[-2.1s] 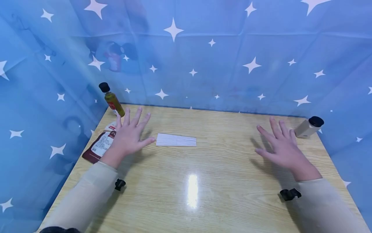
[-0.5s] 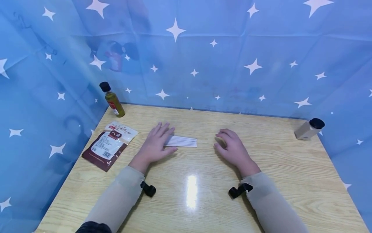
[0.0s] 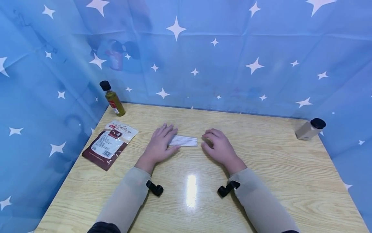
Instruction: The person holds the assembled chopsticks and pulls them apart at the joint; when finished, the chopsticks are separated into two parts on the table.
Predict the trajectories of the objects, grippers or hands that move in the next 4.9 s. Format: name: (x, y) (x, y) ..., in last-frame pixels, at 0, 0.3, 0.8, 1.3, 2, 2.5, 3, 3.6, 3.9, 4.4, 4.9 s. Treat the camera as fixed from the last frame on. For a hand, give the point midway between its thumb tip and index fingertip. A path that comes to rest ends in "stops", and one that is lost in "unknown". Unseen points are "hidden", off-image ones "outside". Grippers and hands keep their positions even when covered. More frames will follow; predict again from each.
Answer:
white chopstick handle half: hidden hidden hidden hidden hidden hidden hidden (169, 134) (170, 134) (174, 136) (180, 140)
white chopstick tip half: (188, 137) (188, 137) (188, 137) (188, 137) (188, 137) (188, 137) (187, 137) (187, 135) (188, 135) (191, 138) (199, 142)
left hand: (182, 137) (180, 137) (180, 139) (180, 139) (181, 139) (181, 139) (181, 138) (177, 133) (179, 134) (183, 137) (190, 141)
right hand: (207, 140) (201, 139) (197, 138) (197, 138) (199, 137) (196, 138) (197, 138) (198, 135) (196, 135) (198, 138) (205, 143)

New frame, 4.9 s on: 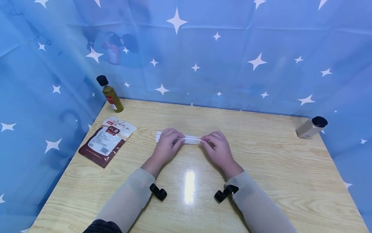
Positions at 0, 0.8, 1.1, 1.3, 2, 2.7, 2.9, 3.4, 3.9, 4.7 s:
white chopstick handle half: (180, 138) (186, 141) (179, 139) (181, 138) (182, 137) (209, 135) (212, 134) stops
white chopstick tip half: (199, 140) (206, 143) (228, 136) (235, 135) (238, 135) (247, 137) stops
left hand: (189, 139) (194, 142) (190, 138) (190, 137) (192, 137) (219, 135) (223, 135) stops
right hand: (205, 141) (212, 144) (234, 138) (243, 137) (248, 136) (255, 138) stops

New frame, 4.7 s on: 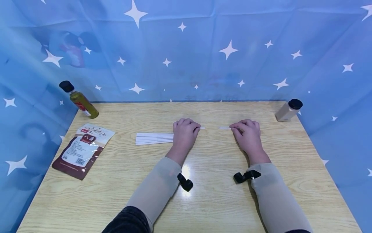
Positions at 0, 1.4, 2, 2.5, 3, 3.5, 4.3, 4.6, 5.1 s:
left hand: (205, 127) (195, 125) (178, 128) (158, 131) (154, 133) (155, 133) (153, 131) (155, 131) (158, 134)
right hand: (237, 128) (215, 125) (186, 130) (171, 133) (172, 132) (173, 133) (174, 133) stops

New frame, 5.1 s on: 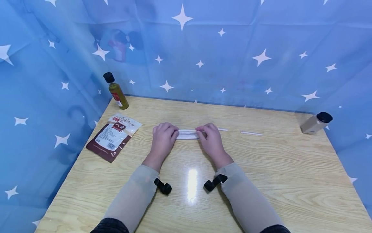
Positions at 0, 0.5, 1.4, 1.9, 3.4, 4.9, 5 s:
white chopstick handle half: (175, 130) (180, 133) (201, 138) (208, 137) (221, 135) (219, 131) (219, 131)
white chopstick tip half: (194, 131) (199, 134) (222, 139) (229, 140) (245, 137) (253, 134) (253, 134)
left hand: (183, 131) (189, 134) (211, 139) (219, 138) (230, 135) (227, 130) (227, 130)
right hand: (201, 131) (206, 137) (229, 140) (234, 140) (249, 138) (256, 134) (256, 133)

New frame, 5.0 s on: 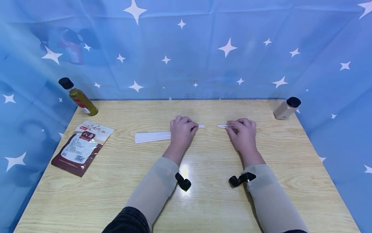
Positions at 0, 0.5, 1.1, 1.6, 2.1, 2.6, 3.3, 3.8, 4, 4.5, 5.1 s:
left hand: (202, 126) (202, 126) (201, 126) (199, 127) (195, 126) (184, 128) (172, 129) (158, 128) (156, 129) (150, 131) (152, 132)
right hand: (232, 125) (232, 127) (231, 126) (230, 126) (224, 126) (213, 127) (198, 126) (191, 125) (188, 125) (179, 129) (175, 133)

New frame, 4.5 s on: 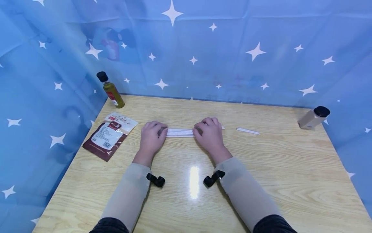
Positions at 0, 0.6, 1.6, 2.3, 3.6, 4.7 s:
white chopstick handle half: (169, 129) (169, 129) (170, 128) (172, 129) (202, 131) (223, 130)
white chopstick tip half: (187, 130) (187, 130) (189, 129) (192, 131) (222, 134) (243, 134)
left hand: (171, 127) (173, 128) (173, 127) (176, 129) (205, 132) (225, 132)
right hand: (199, 128) (195, 132) (199, 129) (200, 131) (231, 135) (252, 136)

